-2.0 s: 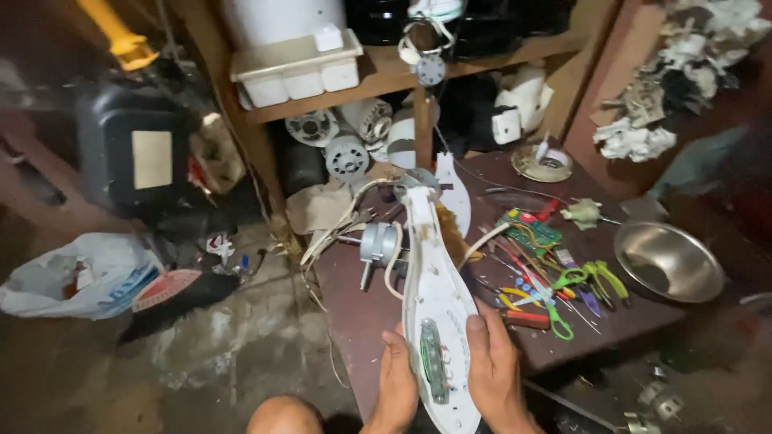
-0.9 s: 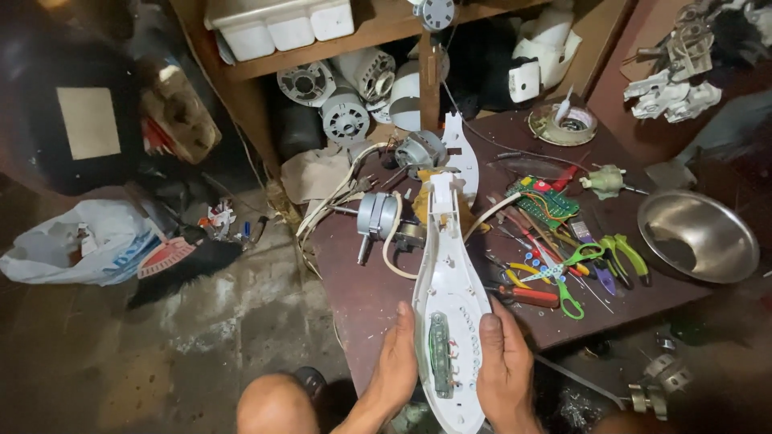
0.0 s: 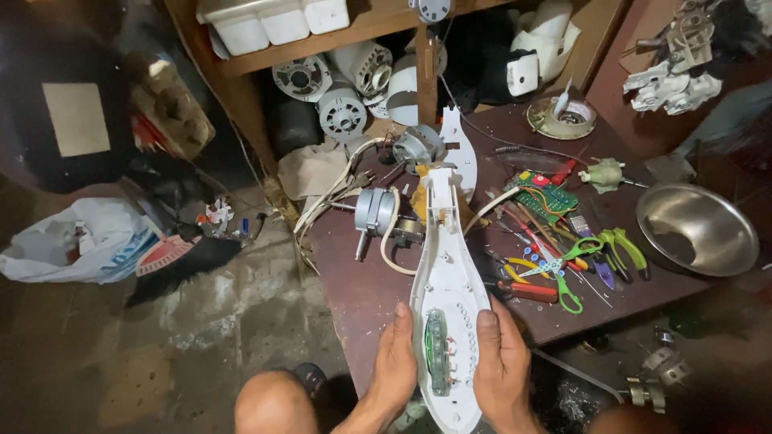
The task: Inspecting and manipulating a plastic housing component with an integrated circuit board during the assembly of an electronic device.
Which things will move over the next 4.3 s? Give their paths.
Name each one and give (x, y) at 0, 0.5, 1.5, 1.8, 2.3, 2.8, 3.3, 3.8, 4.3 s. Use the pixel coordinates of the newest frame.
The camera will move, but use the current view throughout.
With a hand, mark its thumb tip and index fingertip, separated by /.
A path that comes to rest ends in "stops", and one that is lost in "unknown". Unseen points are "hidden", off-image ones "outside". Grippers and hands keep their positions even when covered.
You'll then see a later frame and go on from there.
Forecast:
left hand: (403, 303)/(446, 304) (405, 305)/(451, 323) (403, 305)/(445, 315) (401, 305)/(436, 316) (404, 304)/(453, 316) (405, 304)/(448, 326) (404, 303)/(448, 326) (402, 302)/(437, 305) (405, 307)/(447, 302)

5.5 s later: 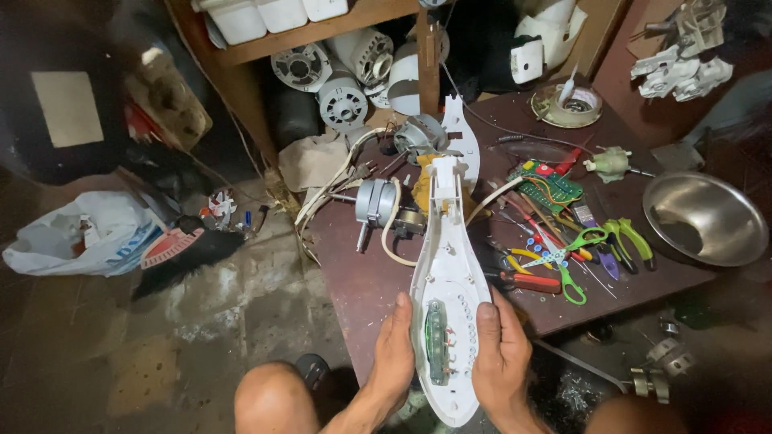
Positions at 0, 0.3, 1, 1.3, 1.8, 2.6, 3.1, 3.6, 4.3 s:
white plastic fan housing with circuit board: (450, 286) (449, 285) (452, 283) (459, 281) (467, 285) (470, 286) (466, 285) stops
left hand: (403, 294)/(446, 304) (404, 294)/(447, 318) (406, 297)/(451, 314) (406, 319)/(438, 332) (415, 319)/(432, 351) (415, 316)/(423, 359) (413, 320)/(424, 359) (413, 321)/(423, 357) (415, 317)/(434, 338)
right hand: (487, 310)/(482, 284) (487, 312)/(487, 285) (490, 311)/(489, 284) (489, 308)/(488, 277) (479, 301)/(463, 290) (482, 297)/(459, 284) (479, 300)/(457, 281) stops

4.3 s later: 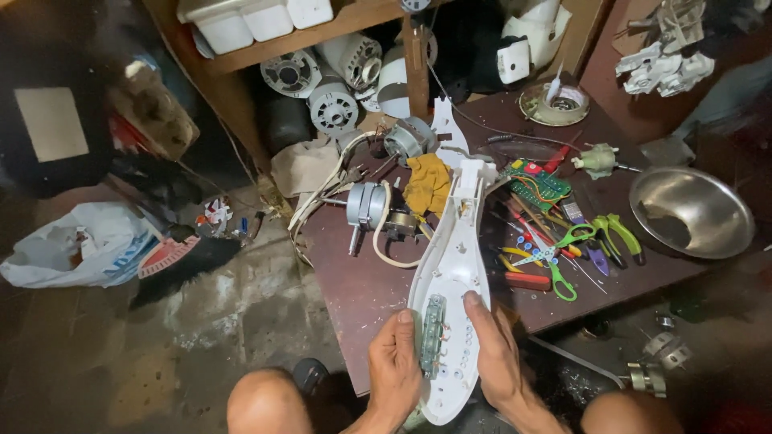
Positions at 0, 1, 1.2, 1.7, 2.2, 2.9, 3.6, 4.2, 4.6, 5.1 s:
left hand: (406, 317)/(426, 337) (397, 317)/(419, 325) (397, 319)/(421, 323) (395, 321)/(418, 314) (400, 316)/(414, 344) (400, 315)/(418, 335) (399, 318)/(422, 325) (402, 314)/(414, 337) (396, 313)/(404, 339) (395, 319)/(411, 339)

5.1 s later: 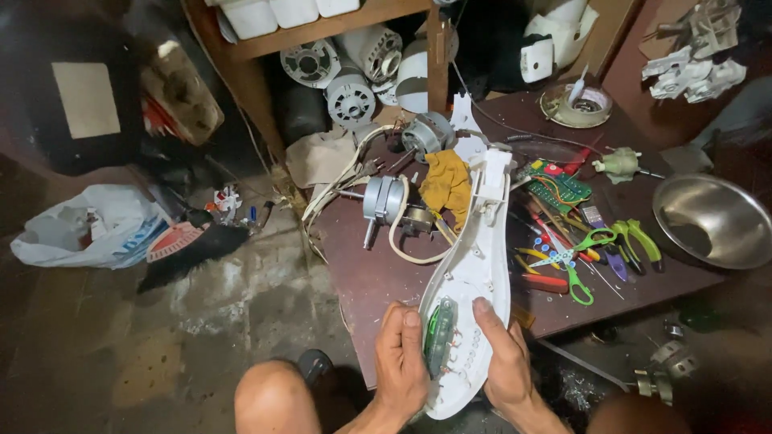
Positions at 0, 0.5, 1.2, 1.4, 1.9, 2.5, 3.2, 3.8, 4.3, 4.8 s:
white plastic fan housing with circuit board: (470, 282) (470, 281) (464, 280) (472, 274) (456, 233) (450, 237) (506, 242) (420, 242) (419, 245) (411, 244)
left hand: (411, 316)/(425, 337) (410, 313)/(423, 338) (407, 314)/(422, 338) (427, 326)/(429, 293) (390, 353)/(450, 324) (375, 326)/(454, 317) (442, 304)/(446, 274) (405, 267)/(396, 228) (408, 271)/(393, 234) (403, 273)/(390, 244)
right hand: (482, 301)/(463, 277) (480, 301)/(461, 282) (479, 308)/(465, 283) (480, 308)/(469, 282) (460, 340)/(474, 279) (450, 341)/(473, 275) (508, 289)/(512, 275) (437, 276)/(438, 228) (437, 273)/(447, 225) (430, 277)/(444, 233)

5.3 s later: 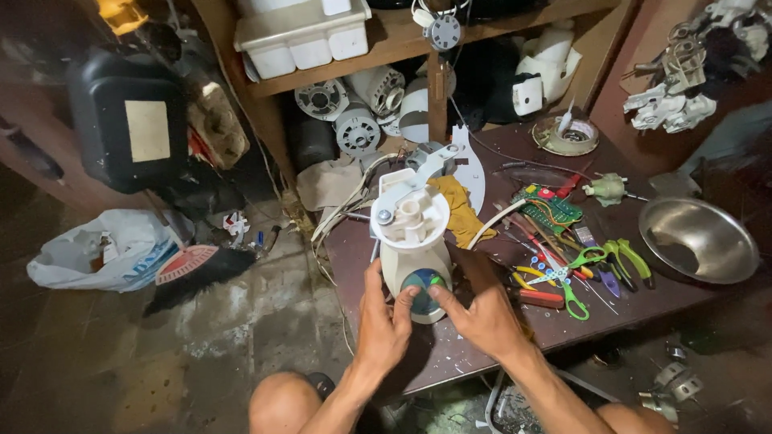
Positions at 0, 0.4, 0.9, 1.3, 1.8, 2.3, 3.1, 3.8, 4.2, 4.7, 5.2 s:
white plastic fan housing with circuit board: (416, 257) (416, 256) (410, 252) (408, 247) (401, 240) (407, 235) (422, 233) (422, 233) (408, 231) (401, 228) (414, 233)
left hand: (412, 285)/(395, 259) (412, 284)/(397, 255) (410, 282)/(391, 248) (411, 278)/(390, 245) (406, 277)/(389, 249) (415, 276)/(390, 246) (427, 275)/(402, 244) (423, 276)/(400, 245) (411, 270)/(387, 241) (406, 268)/(384, 242) (419, 273)/(394, 243)
right hand: (432, 288)/(443, 246) (434, 285)/(450, 251) (436, 283)/(447, 252) (437, 287)/(448, 240) (434, 299)/(442, 279) (437, 308)/(446, 277) (445, 284)/(457, 267) (446, 280)/(458, 271) (442, 294)/(450, 250) (438, 299)/(446, 249) (443, 278)/(454, 270)

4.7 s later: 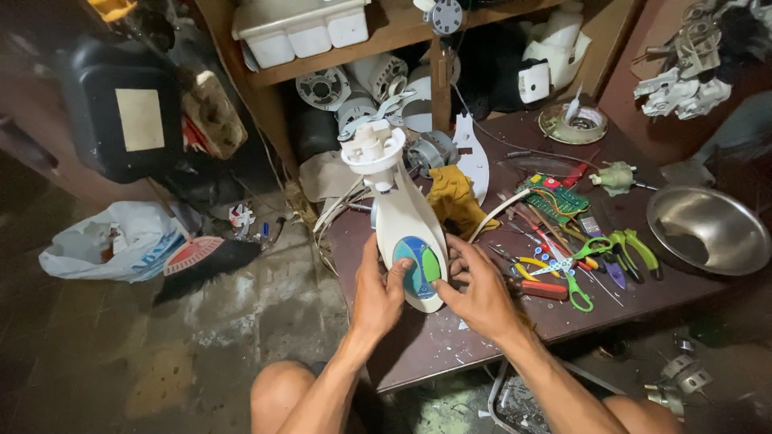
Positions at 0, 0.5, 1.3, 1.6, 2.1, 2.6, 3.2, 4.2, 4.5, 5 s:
white plastic fan housing with circuit board: (402, 218) (414, 223) (422, 222) (418, 220) (405, 216) (420, 223) (418, 221) (415, 227) (417, 221) (413, 221)
left hand: (405, 258)/(384, 232) (418, 263)/(394, 233) (427, 265)/(402, 233) (422, 262)/(397, 231) (409, 258)/(385, 229) (422, 265)/(398, 233) stops
right hand: (438, 289)/(447, 239) (444, 268)/(456, 260) (442, 258)/(456, 248) (445, 267)/(456, 245) (441, 290)/(449, 248) (443, 263)/(458, 251) (439, 264)/(457, 246) (440, 266)/(455, 259) (437, 261)/(454, 247) (438, 268)/(452, 255)

